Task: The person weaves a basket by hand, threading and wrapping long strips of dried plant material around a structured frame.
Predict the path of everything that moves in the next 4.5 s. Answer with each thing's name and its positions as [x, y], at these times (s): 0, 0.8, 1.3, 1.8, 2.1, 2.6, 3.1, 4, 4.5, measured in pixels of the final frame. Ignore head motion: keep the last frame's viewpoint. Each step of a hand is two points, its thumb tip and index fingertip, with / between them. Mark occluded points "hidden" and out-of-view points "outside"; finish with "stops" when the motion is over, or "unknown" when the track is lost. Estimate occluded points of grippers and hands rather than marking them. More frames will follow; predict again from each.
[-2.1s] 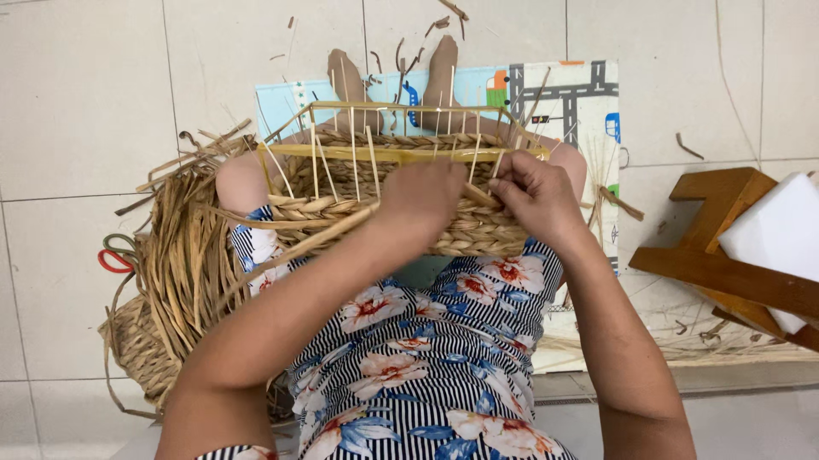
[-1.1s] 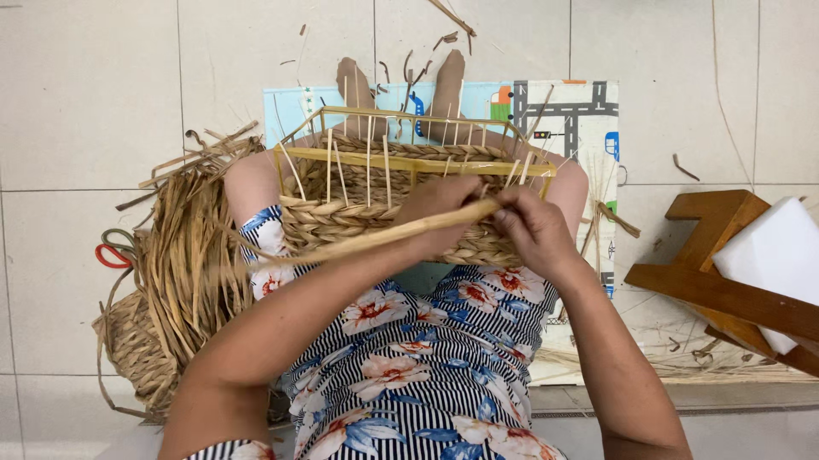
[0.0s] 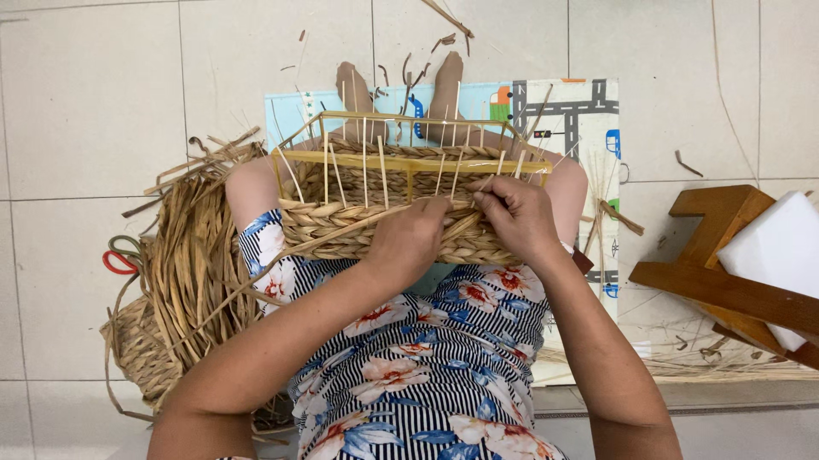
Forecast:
dried plant strip: [320, 239] [262, 198] [306, 180] [313, 213] [293, 202] [293, 219] [278, 202] [344, 127] [260, 141]
dried plant strip: [458, 225] hidden hidden hidden hidden [440, 225] [240, 227] [204, 320] [418, 235]
left hand: [443, 220]/[444, 206] [430, 202]/[441, 197] [421, 231]/[425, 212] [460, 203]/[454, 205] [443, 223]/[442, 203] [414, 246]/[416, 229] [396, 201]/[403, 196] [445, 202]/[436, 204] [390, 215]/[404, 201]
right hand: [478, 196]/[475, 188] [475, 192]/[485, 187] [457, 205]/[464, 196] [469, 218]/[472, 203] [458, 210]/[455, 200] [454, 196]/[452, 187] [434, 214]/[443, 190] [448, 219]/[449, 211] [439, 206]/[434, 199]

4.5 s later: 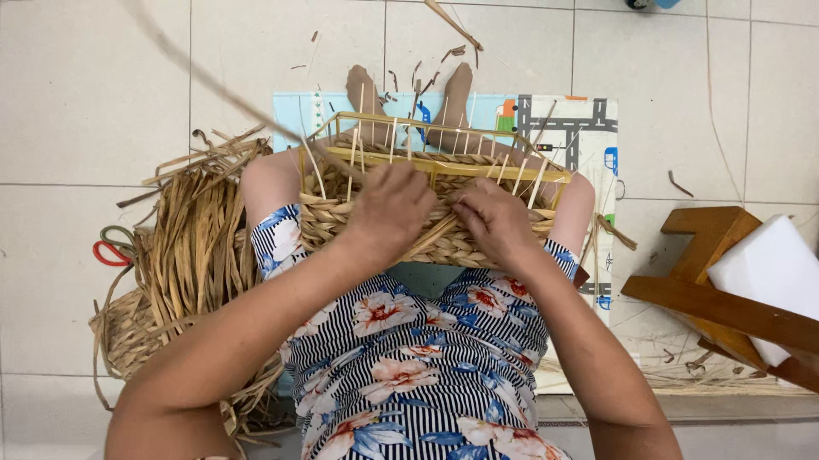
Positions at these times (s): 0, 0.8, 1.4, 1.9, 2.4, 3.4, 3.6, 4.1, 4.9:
dried plant strip: [282, 130] [314, 121] [314, 107] [320, 95] [408, 238] [303, 273] [306, 278] stops
dried plant strip: [433, 234] [281, 201] [299, 175] [367, 155] [368, 142] [392, 90] [357, 111] [365, 161] [603, 189]
left hand: [405, 213]/[420, 199] [394, 224]/[400, 205] [391, 196]/[398, 190] [362, 201]/[367, 198] [384, 259]/[384, 245] [427, 187]/[426, 178] [430, 180]/[431, 181] [423, 205]/[416, 182] [400, 198]/[397, 203]
right hand: [456, 207]/[451, 199] [453, 206]/[455, 204] [441, 205]/[447, 180] [441, 200]/[451, 196] [448, 195]/[452, 189] [448, 182]/[453, 174] [445, 182]/[452, 176] [444, 206]/[448, 189] [523, 185]/[492, 213]

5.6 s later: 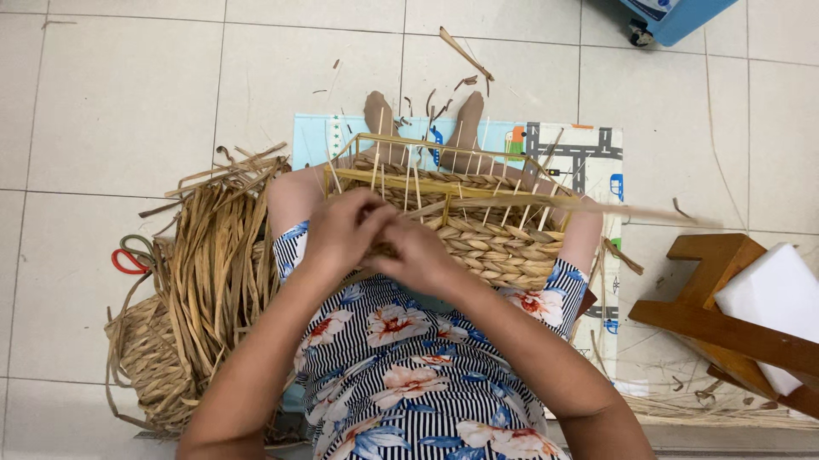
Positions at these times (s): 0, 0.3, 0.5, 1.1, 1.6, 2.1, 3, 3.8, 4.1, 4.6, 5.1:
woven basket on wire frame: [450, 215] [451, 214] [455, 215] [451, 213] [451, 213] [452, 219] [456, 216] [470, 216] stops
dried plant strip: [380, 257] [406, 242] [352, 278] [366, 268] [366, 268] [251, 196] [291, 301] [294, 200] [340, 168] [368, 261] [360, 292]
dried plant strip: [563, 203] [541, 207] [496, 219] [374, 208] [318, 226] [264, 223] [377, 197] hidden hidden hidden hidden
left hand: [384, 206]/[377, 205] [397, 230]/[386, 226] [347, 222]/[340, 222] [288, 214]/[295, 212] [210, 233]/[233, 227] [370, 202]/[376, 193] [443, 247]/[442, 241] [395, 219]/[394, 210] [416, 215]/[416, 208] [425, 240]/[432, 239] [387, 219]/[386, 202]
right hand: [364, 266]/[368, 243] [363, 310]/[357, 279] [393, 286]/[386, 257] [477, 226]/[478, 208] [462, 222]/[461, 195] [457, 220]/[449, 208] [439, 224]/[441, 220] [421, 227]/[428, 214] [434, 219]/[440, 215] [426, 217]/[430, 211] [423, 231]/[420, 219]

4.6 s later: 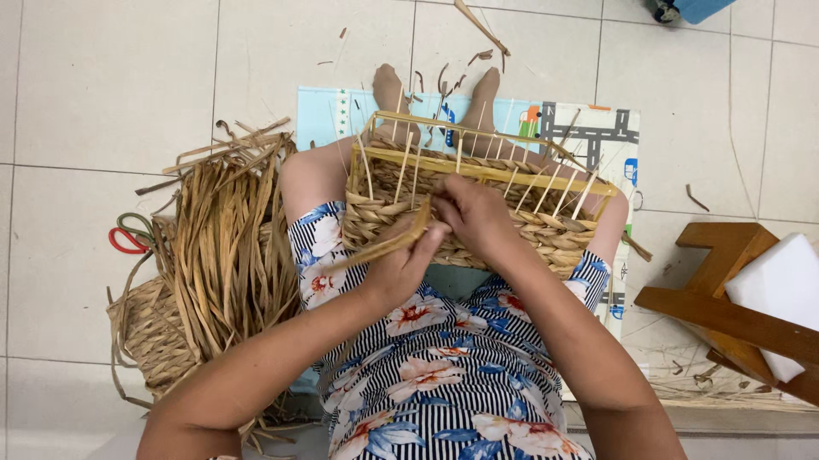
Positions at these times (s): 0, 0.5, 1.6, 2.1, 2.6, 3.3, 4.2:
dried plant strip: [377, 249] [370, 282] [348, 175] [285, 196] [259, 217] [311, 220] hidden
left hand: [437, 229]/[444, 227] [397, 206]/[396, 189] [413, 197]/[418, 185] [396, 214]/[398, 198] [387, 192]/[385, 182] [399, 202]/[414, 208] [378, 190]/[369, 185]
right hand: [436, 204]/[440, 198] [434, 219]/[431, 207] [428, 213]/[431, 203] [425, 203]/[423, 197] [405, 197]/[415, 199] [411, 197]/[411, 191] [391, 204]/[399, 195]

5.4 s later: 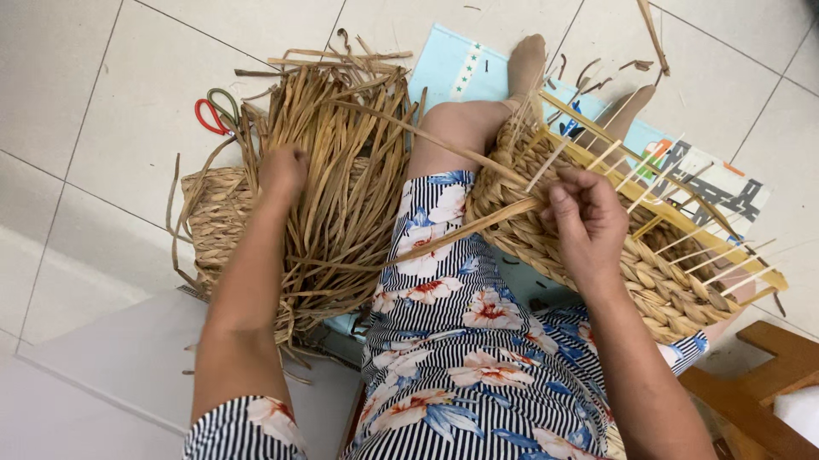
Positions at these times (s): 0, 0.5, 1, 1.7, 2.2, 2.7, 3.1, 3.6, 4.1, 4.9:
woven basket on wire frame: [614, 230] [618, 229] [625, 231] [629, 234] [621, 232] [621, 232] [641, 231] [641, 236] [652, 232] [652, 234]
dried plant strip: [442, 239] [454, 236] [464, 235] [461, 239] [473, 239] [473, 239] [475, 240] [478, 242] [540, 211] [424, 122]
long pale dried plant strip: hidden hidden [303, 148] [310, 128] [568, 202] [445, 149] [399, 183] [388, 167] [408, 148] [397, 163]
left hand: [306, 157]/[304, 158] [315, 178]/[309, 180] [311, 178]/[310, 175] [313, 147]/[311, 155] [453, 207]/[463, 193] [347, 150]/[343, 108] [533, 210]/[543, 190] [508, 195]/[509, 194] [517, 193]/[528, 179] [500, 162]/[510, 152]
right hand: [558, 189]/[561, 174] [558, 197]/[554, 189] [553, 202]/[549, 194] [536, 211]/[531, 204] [726, 217]/[693, 217] [752, 203]/[744, 218] [549, 204]/[550, 191] [527, 211]/[532, 207] [546, 176]/[544, 174] [514, 179]/[523, 178]

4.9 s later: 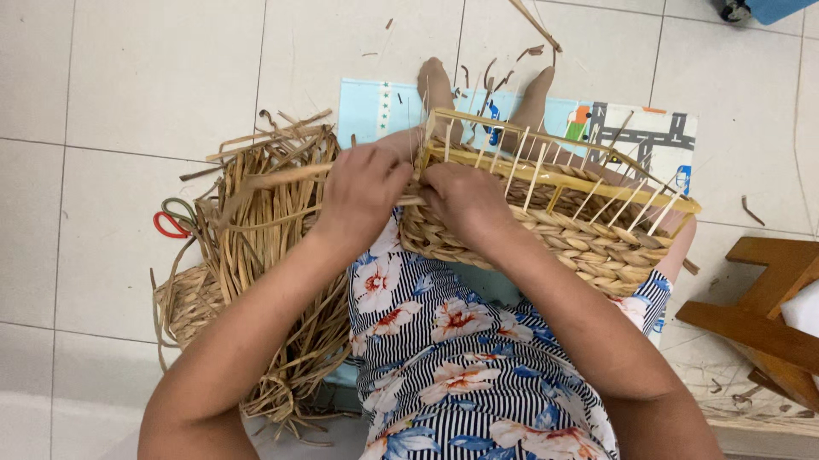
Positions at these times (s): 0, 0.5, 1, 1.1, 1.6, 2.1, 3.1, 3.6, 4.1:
woven basket on wire frame: [544, 207] [540, 203] [538, 200] [538, 200] [540, 204] [539, 206] [536, 200] [458, 199] [502, 212]
dried plant strip: [288, 176] [492, 81] [495, 124] [614, 173] [369, 143] [325, 165] [309, 159] [405, 96] [455, 234]
dried plant strip: hidden hidden hidden hidden hidden hidden hidden [505, 283] [589, 361]
long pale dried plant strip: [307, 211] [311, 205] [310, 207] [310, 209] [343, 206] [346, 207] [367, 194] [413, 308] [464, 347]
left hand: [398, 181]/[404, 170] [408, 158]/[410, 149] [394, 165]/[396, 155] [397, 168]/[393, 167] [329, 152]/[335, 145] [266, 136]/[289, 155] [365, 184]/[356, 179] [351, 161]/[350, 158] [438, 243]/[405, 206]
right hand: [420, 192]/[428, 188] [425, 188]/[431, 184] [435, 192]/[430, 157] [440, 191]/[429, 158] [441, 200]/[422, 163] [436, 203]/[413, 189] [397, 189]/[405, 184] [550, 180]/[552, 179] [568, 244]/[578, 236]

